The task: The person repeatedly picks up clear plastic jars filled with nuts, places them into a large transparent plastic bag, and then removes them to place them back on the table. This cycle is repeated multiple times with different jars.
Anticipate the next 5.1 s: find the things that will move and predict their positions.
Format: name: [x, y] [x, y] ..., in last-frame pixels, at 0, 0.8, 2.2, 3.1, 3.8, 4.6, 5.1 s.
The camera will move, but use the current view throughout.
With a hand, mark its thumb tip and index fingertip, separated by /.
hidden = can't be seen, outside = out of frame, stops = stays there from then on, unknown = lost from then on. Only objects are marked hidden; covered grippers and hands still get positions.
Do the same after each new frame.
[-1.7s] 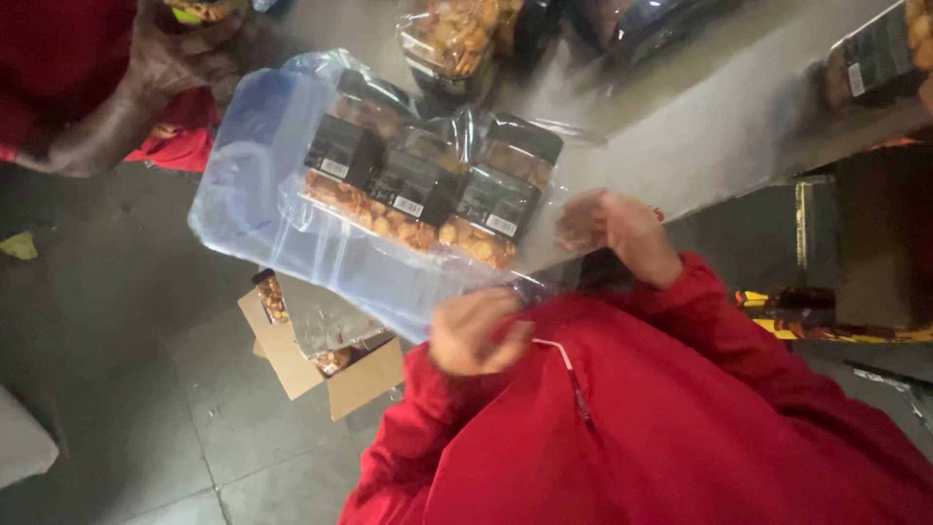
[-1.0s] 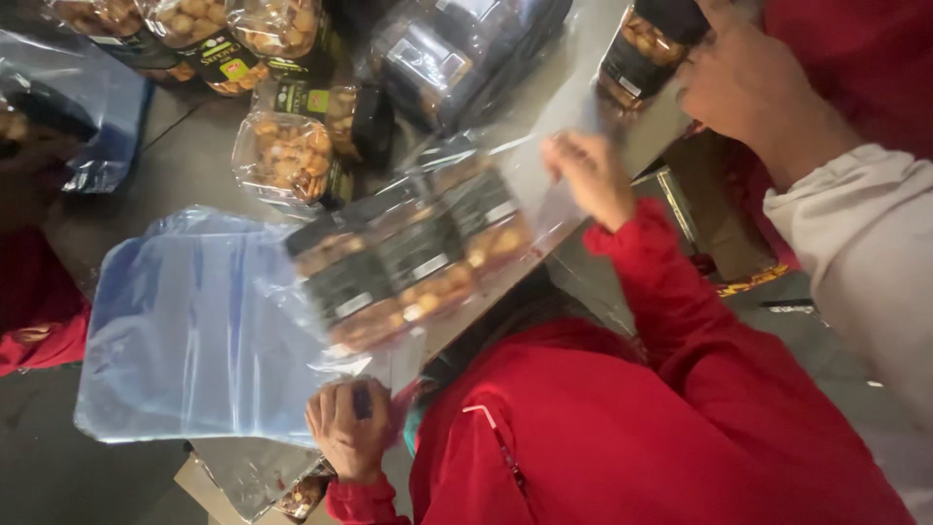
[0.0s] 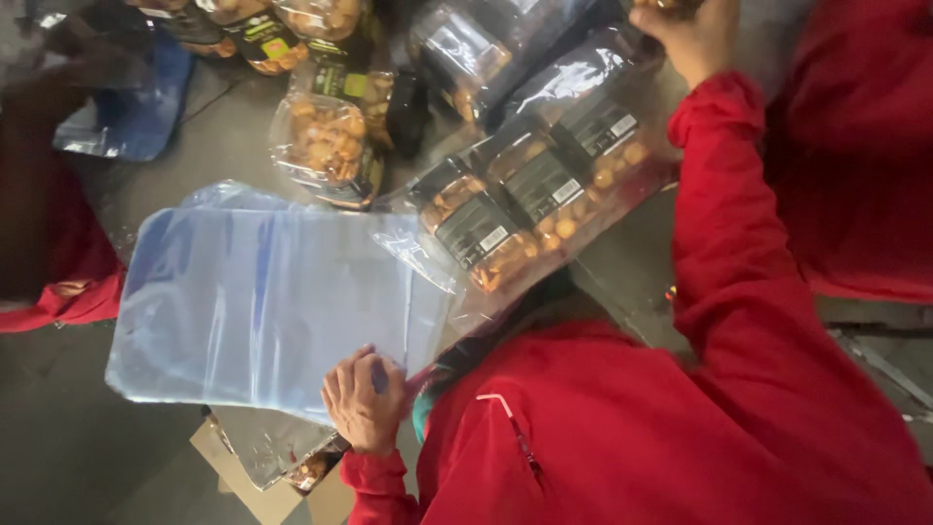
black-lidded nut jar: [570, 149] [399, 302] [452, 221] [409, 274] [407, 279] [415, 265] [405, 265]
left hand: [386, 360]/[379, 359] [414, 359]/[378, 351] [395, 353]/[384, 349] [472, 285]/[383, 235] [458, 303]/[402, 221] [466, 277]/[386, 222] [462, 278]/[386, 198]

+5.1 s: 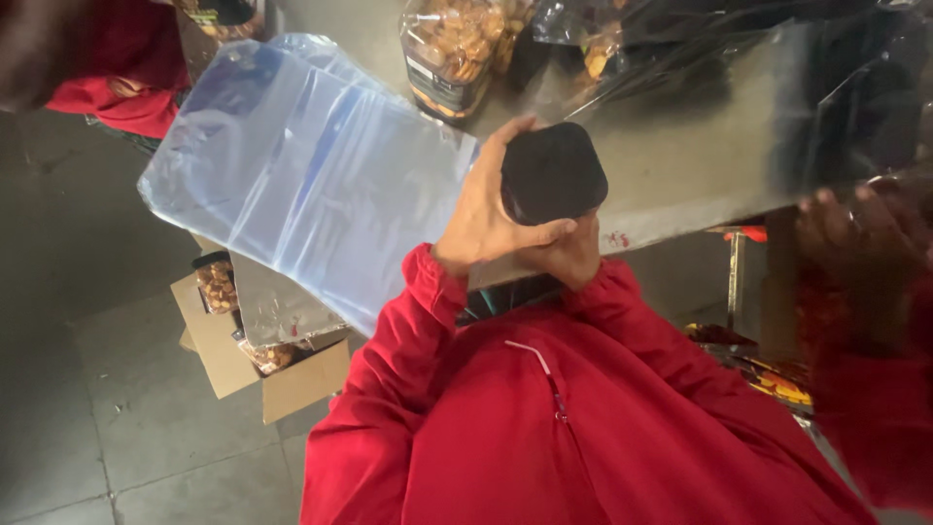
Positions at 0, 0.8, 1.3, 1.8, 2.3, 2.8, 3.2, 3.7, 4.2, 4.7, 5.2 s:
black-lidded nut jar: [551, 182] [561, 194] [561, 192] [552, 195] [547, 196] [572, 165] [582, 159] [585, 157] [587, 169] [571, 173] [571, 175]
large transparent plastic bag: [311, 178] [311, 178] [311, 178] [311, 178] [311, 178] [324, 179] [340, 182] [348, 182] [354, 197] [346, 194] [336, 200]
left hand: [568, 228]/[533, 116] [554, 229]/[585, 130] [544, 184]/[578, 107] [553, 246]/[554, 125] [535, 247]/[551, 133] [451, 283]/[422, 224] [457, 299]/[448, 246] [442, 298]/[440, 262] [444, 303]/[424, 297] [421, 303]/[399, 274] [388, 294]/[392, 277]
right hand: [507, 230]/[532, 163] [523, 254]/[536, 170] [553, 252]/[555, 176] [521, 258]/[528, 170] [514, 248]/[518, 163] [607, 188]/[580, 178] [591, 199]/[629, 128] [579, 207]/[636, 144] [580, 225]/[638, 162] [566, 230]/[621, 165] [566, 231]/[620, 169]

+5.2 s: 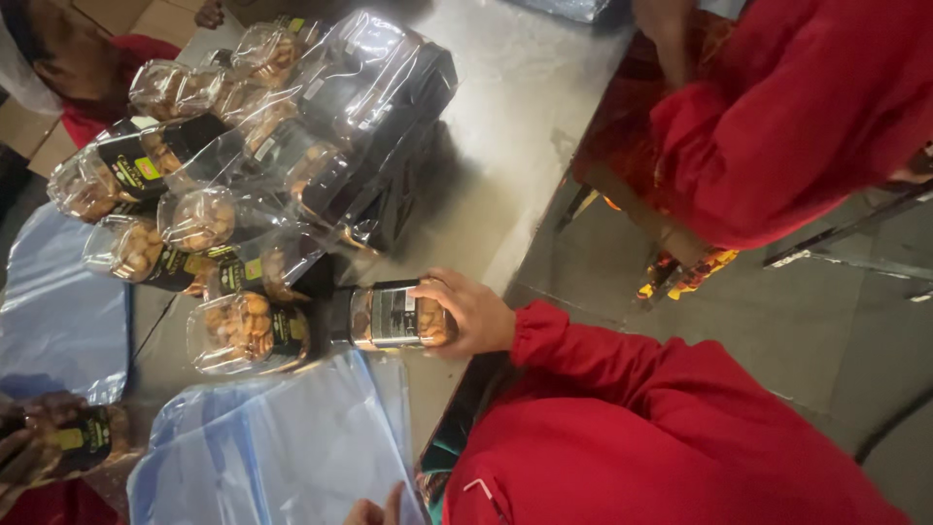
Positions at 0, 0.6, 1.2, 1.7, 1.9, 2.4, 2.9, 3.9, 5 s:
black-lidded nut jar: [394, 316] [365, 391] [346, 465] [318, 414] [305, 430] [239, 460] [236, 517] outside outside
large transparent plastic bag: [284, 455] [264, 485] [274, 475] [245, 493] [235, 484] outside outside [230, 484] [190, 524]
left hand: [384, 485]/[376, 468] [397, 486]/[358, 449] [405, 483]/[368, 451] [414, 448]/[368, 415] [421, 438]/[390, 395] [422, 437]/[392, 392] [416, 447]/[376, 408] [423, 447]/[376, 409] [417, 472]/[351, 440]
right hand: [428, 351]/[416, 288] [428, 415]/[410, 342] [402, 459]/[387, 430] [412, 411]/[396, 360] [397, 403]/[387, 373] [390, 444]/[353, 426] [366, 436]/[305, 393] [354, 451]/[300, 433] [347, 324]/[339, 324]

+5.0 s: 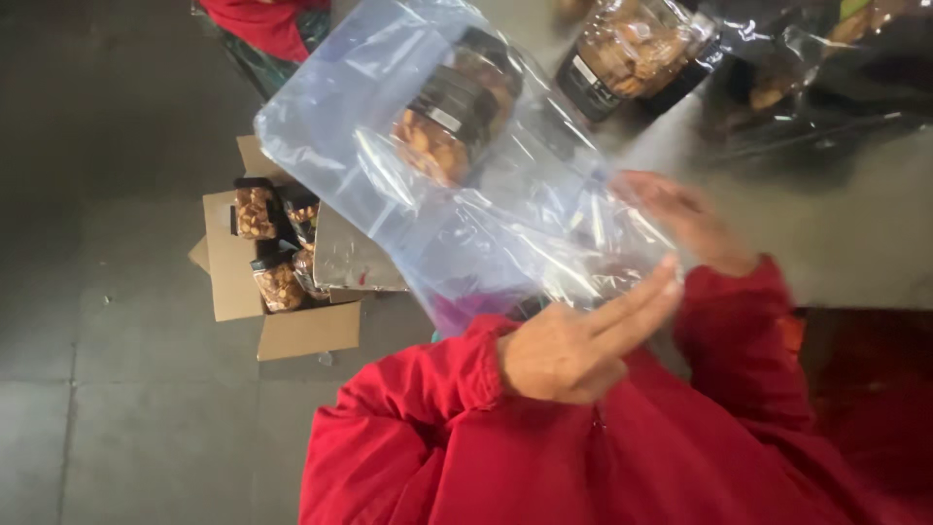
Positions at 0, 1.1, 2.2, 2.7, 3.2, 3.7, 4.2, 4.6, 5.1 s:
black-lidded nut jar: [624, 55] [624, 55] [624, 55] [623, 73] [677, 170] [693, 220] [683, 230] [693, 236] [626, 227]
large transparent plastic bag: [488, 175] [492, 210] [484, 174] [475, 188] [466, 179] [493, 188] [500, 194] stops
left hand: [599, 354]/[655, 291] [639, 394]/[712, 339] [612, 351]/[673, 297] [584, 305]/[612, 254] [583, 303]/[611, 249] [615, 332]/[637, 306] [619, 246]/[589, 196] [657, 280]/[627, 184] [632, 209]/[603, 155]
right hand: [651, 193]/[619, 179] [546, 241]/[581, 175] [574, 266]/[581, 214] [631, 92]/[684, 9] [673, 218]/[760, 149] [723, 259]/[761, 217] [742, 280]/[729, 243] [759, 297]/[748, 239] [610, 292]/[719, 243]

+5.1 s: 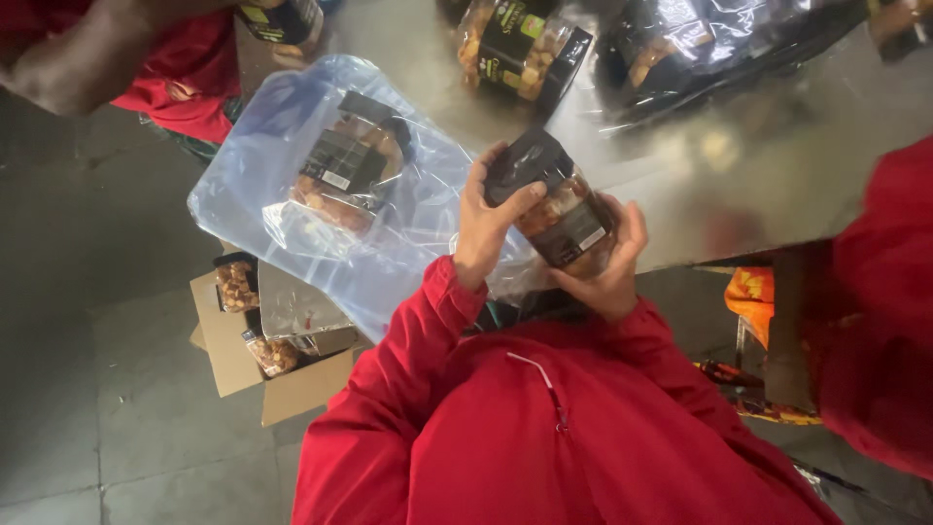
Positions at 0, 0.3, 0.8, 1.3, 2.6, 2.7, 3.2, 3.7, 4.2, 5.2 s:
black-lidded nut jar: [553, 206] [545, 204] [545, 208] [546, 219] [572, 206] [572, 203] [570, 207] [598, 202] [605, 187] [640, 204]
left hand: [536, 187]/[507, 144] [539, 188]/[504, 145] [537, 191]/[506, 153] [532, 241]/[531, 157] [513, 184]/[531, 158] [513, 186]/[537, 166] [553, 208]/[530, 156] [592, 261]/[560, 144] [602, 243]/[552, 162] [714, 163]/[724, 96]
right hand: [549, 269]/[629, 201] [539, 271]/[614, 209] [542, 258]/[609, 209] [551, 292]/[602, 205] [588, 248]/[593, 195] [598, 233]/[588, 198] [580, 258]/[613, 191] [585, 256]/[590, 197] [585, 242]/[611, 177] [593, 225]/[633, 158]

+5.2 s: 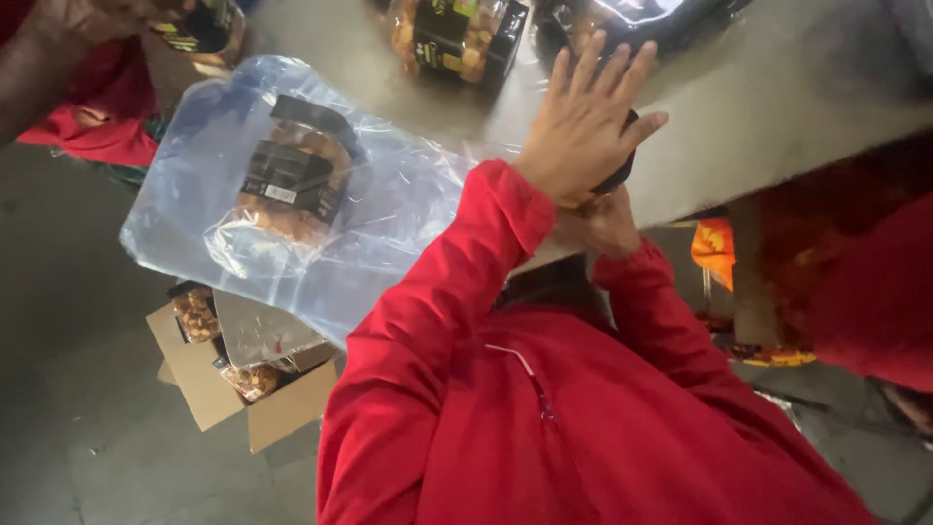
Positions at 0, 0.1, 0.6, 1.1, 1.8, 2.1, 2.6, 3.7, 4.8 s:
black-lidded nut jar: [595, 178] [595, 175] [589, 168] [572, 189] [564, 188] [570, 194] [584, 176] [553, 196] [564, 191]
left hand: [654, 127]/[653, 60] [640, 101]/[629, 41] [490, 147]/[513, 125] [562, 165]/[537, 108] [573, 231]/[569, 128] [567, 238]/[582, 139] [604, 228]/[561, 125] [562, 242]/[531, 149] [574, 250]/[549, 142]
right hand: [549, 206]/[577, 134] [548, 216]/[571, 151] [642, 191]/[583, 169] [593, 242]/[565, 158] [530, 254]/[541, 181] [530, 255]/[546, 180] [540, 224]/[580, 157] [527, 231]/[579, 153] [547, 242]/[591, 123]

